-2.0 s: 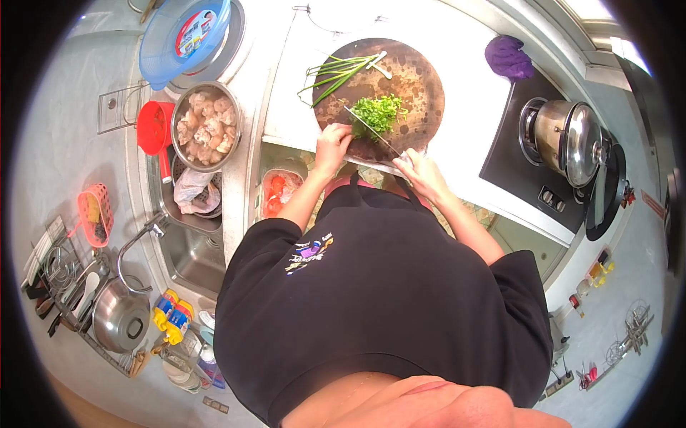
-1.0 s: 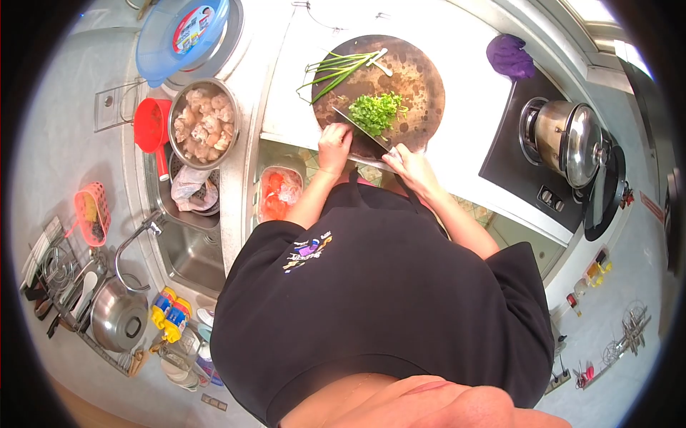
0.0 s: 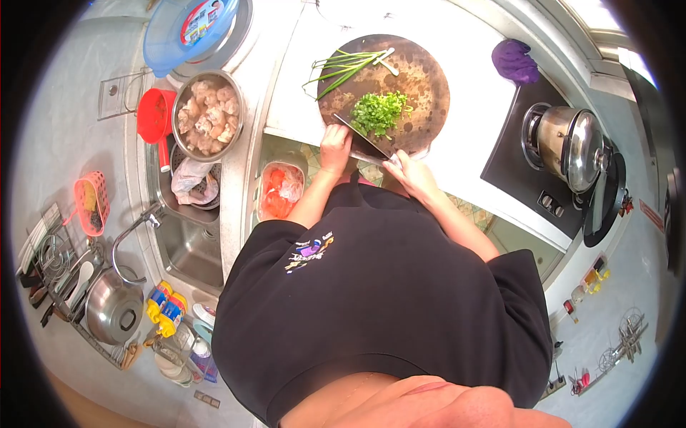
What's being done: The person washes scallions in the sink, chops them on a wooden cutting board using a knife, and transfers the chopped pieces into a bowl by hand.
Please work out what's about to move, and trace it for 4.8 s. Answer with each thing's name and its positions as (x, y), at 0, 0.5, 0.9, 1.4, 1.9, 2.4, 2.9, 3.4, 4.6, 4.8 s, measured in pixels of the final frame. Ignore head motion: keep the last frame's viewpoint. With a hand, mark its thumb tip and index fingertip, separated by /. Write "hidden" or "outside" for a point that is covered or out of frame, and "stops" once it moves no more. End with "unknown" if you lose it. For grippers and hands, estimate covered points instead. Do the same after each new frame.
steel cleaver: (367, 139) (366, 142) (374, 133) (410, 144) (409, 140) (442, 123) (428, 111) (415, 137) hidden hidden
chopped scallions: (378, 111) (378, 111) (378, 111) (378, 111) (400, 108) (387, 118) (383, 120) (379, 142) hidden hidden
left hand: (348, 136)/(349, 133) (346, 136)/(344, 135) (350, 134)/(348, 130) (366, 112)/(373, 106) (406, 120)/(386, 99) (372, 114)/(372, 103) (371, 110)/(383, 90) (389, 138)/(385, 124) (311, 349)/(311, 345) (303, 355)/(303, 350)
right hand: (387, 166)/(400, 164) (388, 170)/(400, 169) (394, 165)/(405, 167) (434, 173)/(447, 163) (423, 165)/(435, 155) (454, 150)/(447, 164) (435, 137)/(442, 137) (397, 89)/(399, 82) (289, 348)/(284, 351) (269, 356)/(266, 358)

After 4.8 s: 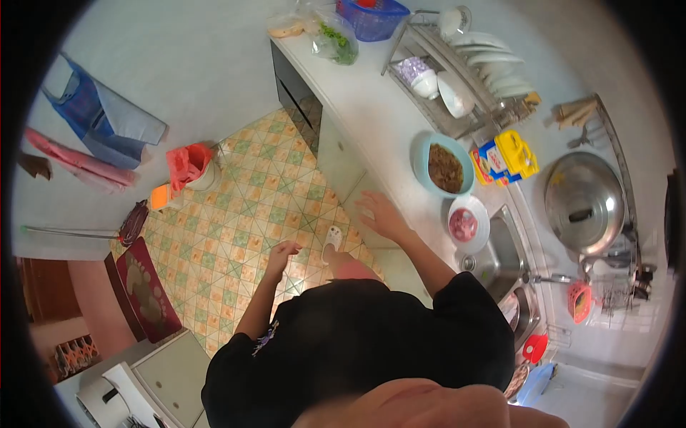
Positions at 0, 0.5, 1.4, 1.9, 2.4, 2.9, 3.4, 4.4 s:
small white bowl: (408, 70) (408, 70) (408, 57) (405, 54) (410, 53) (408, 57) (377, 69) (477, 358)
left hand: (293, 242)/(300, 248) (282, 148)/(285, 152) (306, 106)/(309, 109) (334, 94)/(335, 103) (394, 60)/(394, 73) (395, 67)/(401, 66) (365, 79)/(374, 80) (470, 351)/(474, 350)
right hand: (361, 219)/(359, 203) (405, 61)/(413, 57) (397, 64)/(404, 62) (398, 64)/(405, 59) (409, 68)/(417, 66) (405, 69)/(415, 65) (471, 64)/(489, 47) outside

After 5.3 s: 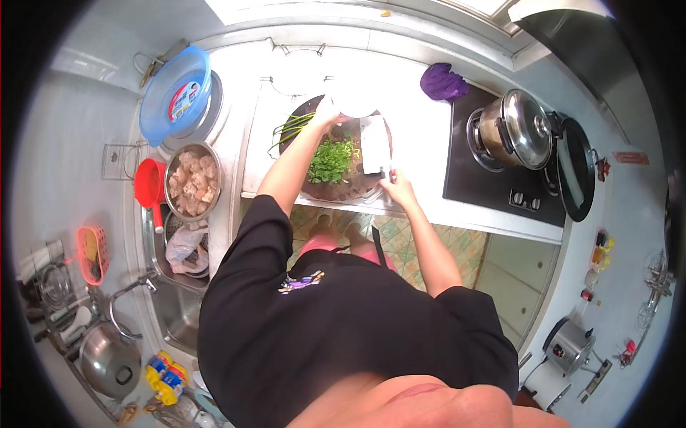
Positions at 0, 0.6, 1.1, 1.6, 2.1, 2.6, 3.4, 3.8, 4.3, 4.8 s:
steel cleaver: (375, 149) (372, 153) (344, 163) (347, 153) (378, 111) (395, 113) (402, 113) (370, 173) (353, 168) (353, 168)
chopped scallions: (331, 160) (331, 160) (330, 155) (333, 142) (362, 89) (365, 93) (359, 96) stops
left hand: (346, 98)/(344, 95) (312, 160)/(306, 145) (332, 157)/(316, 141) (347, 141)/(330, 124) (373, 91)/(367, 85) (366, 86)/(362, 82) (371, 88)/(367, 87) (345, 71)/(356, 73) (367, 84)/(369, 84) (351, 70)/(360, 69)
right hand: (379, 182)/(393, 172) (385, 188)/(394, 180) (359, 198)/(369, 188) (353, 189)/(364, 179) (380, 141)/(393, 134) (404, 148)/(416, 144) (408, 145)/(420, 143) (389, 201)/(397, 194) (387, 174)/(395, 167) (379, 132)/(382, 131)

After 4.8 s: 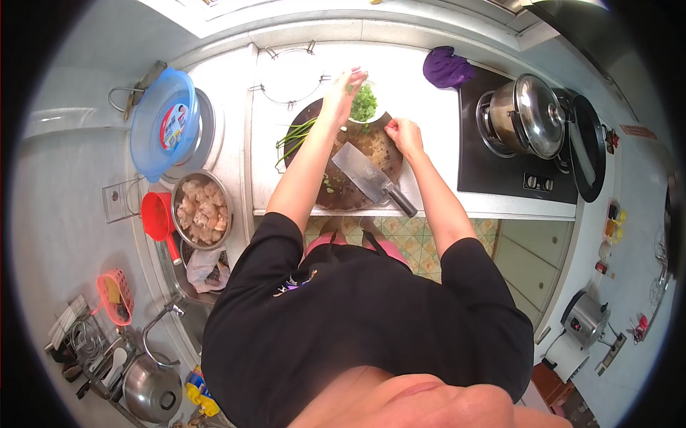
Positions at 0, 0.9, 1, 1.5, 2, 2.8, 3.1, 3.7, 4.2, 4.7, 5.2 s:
left hand: (349, 72)/(359, 68) (316, 85)/(338, 70) (315, 86)/(338, 71) (311, 90)/(339, 80) (314, 92)/(340, 84) (305, 92)/(356, 85) (301, 92)/(355, 84) (306, 91)/(360, 83) (328, 94)/(334, 85) (319, 161)/(315, 156) (368, 125)/(365, 120)
right hand: (386, 131)/(390, 129) (352, 116)/(353, 107) (358, 106)/(359, 97) (369, 96)/(370, 90) (361, 96)/(360, 90) (342, 109)/(342, 103) (346, 124)/(345, 116) (340, 121)/(339, 114) (353, 86)/(351, 79) (367, 102)/(367, 95) (387, 104)/(392, 102)

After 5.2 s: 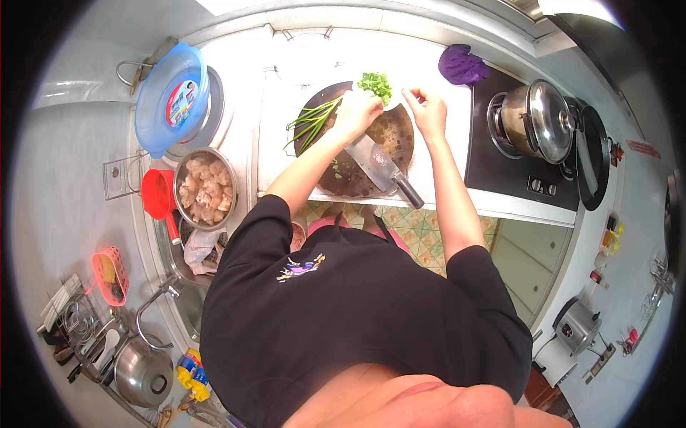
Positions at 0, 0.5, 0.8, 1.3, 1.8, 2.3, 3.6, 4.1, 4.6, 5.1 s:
steel cleaver: (375, 165) (375, 165) (375, 165) (390, 168) (367, 178) (353, 180) (419, 137) (363, 161) (356, 159) (356, 159)
small white bowl: (375, 89) (375, 89) (375, 89) (375, 89) (375, 89) (375, 89) (375, 89) (375, 89) (378, 94) (430, 127)
chopped scallions: (375, 87) (375, 87) (375, 87) (375, 87) (375, 87) (375, 87) (375, 87) (375, 87) (376, 94) (423, 125)
left hand: (383, 113)/(380, 109) (385, 90)/(385, 83) (377, 88)/(377, 80) (336, 158)/(330, 138) (337, 180)/(331, 158) (335, 175)/(329, 163) (382, 103)/(381, 83) (376, 92)/(379, 83) (374, 94)/(380, 84) (329, 112)/(326, 102)
right hand: (404, 95)/(409, 93) (393, 94)/(395, 90) (404, 136)/(409, 130) (408, 205)/(417, 192) (386, 209)/(395, 196) (372, 211)/(378, 198) (429, 170)/(438, 158) (385, 188)/(393, 172) (393, 95)/(395, 94) (443, 142)/(444, 133)

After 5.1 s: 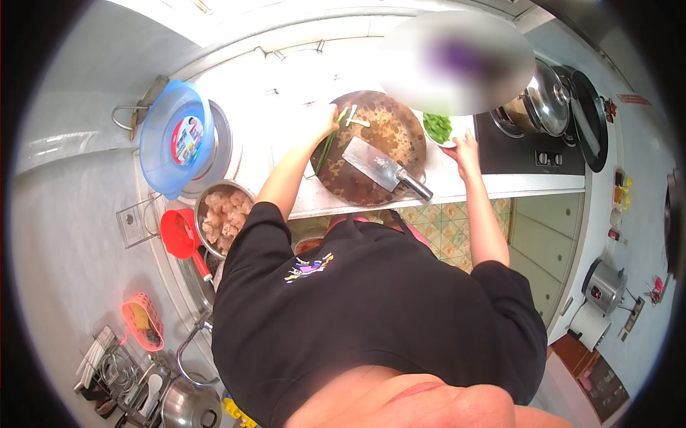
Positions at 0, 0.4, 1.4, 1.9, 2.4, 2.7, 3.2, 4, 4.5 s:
small white bowl: (442, 126) (492, 177) (591, 238) (597, 234) (604, 245) hidden hidden hidden hidden
bunch of whole scallions: (333, 131) (340, 108) (416, 128) (471, 210) (472, 322) (457, 405) outside outside outside
chopped scallions: (437, 126) (488, 176) (591, 235) (598, 234) (604, 245) hidden hidden hidden hidden
left hand: (338, 125)/(333, 116) (350, 112)/(354, 107) (388, 123)/(380, 113) (465, 208)/(454, 199) (459, 307)/(452, 301) (423, 405)/(434, 386) (396, 427)/(395, 424) outside outside
right hand: (454, 137)/(453, 128) (495, 194)/(500, 183) (586, 240)/(585, 235) (592, 234)/(592, 233) (574, 213)/(569, 211) (463, 343)/(460, 339) (401, 424)/(400, 422) outside outside

